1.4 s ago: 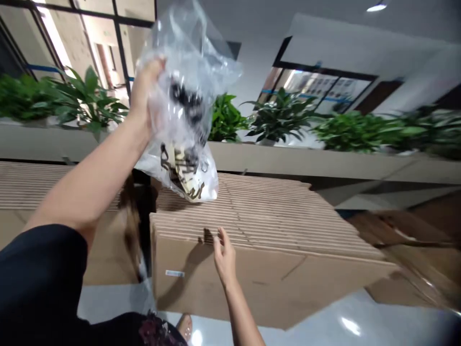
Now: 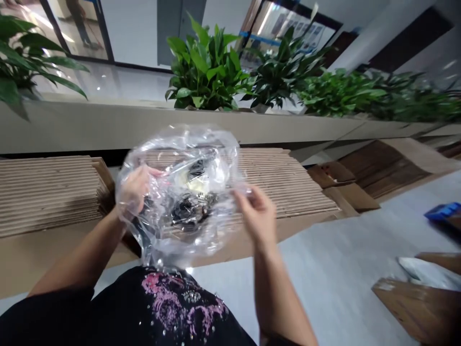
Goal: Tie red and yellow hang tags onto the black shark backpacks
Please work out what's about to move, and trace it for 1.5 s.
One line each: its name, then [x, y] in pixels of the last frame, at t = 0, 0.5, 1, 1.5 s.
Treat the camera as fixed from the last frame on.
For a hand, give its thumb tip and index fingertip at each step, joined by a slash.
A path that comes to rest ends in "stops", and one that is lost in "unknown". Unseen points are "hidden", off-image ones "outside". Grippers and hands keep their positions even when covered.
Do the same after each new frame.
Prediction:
clear plastic bag of hang tags: [184, 195] [206, 209] [209, 183] [215, 178]
left hand: [160, 173]/[163, 179] [205, 218]/[214, 209] [188, 163]/[204, 150] [188, 166]/[204, 146]
right hand: [239, 194]/[238, 186] [260, 202]/[264, 181] [220, 200]/[221, 194] [214, 167]/[209, 167]

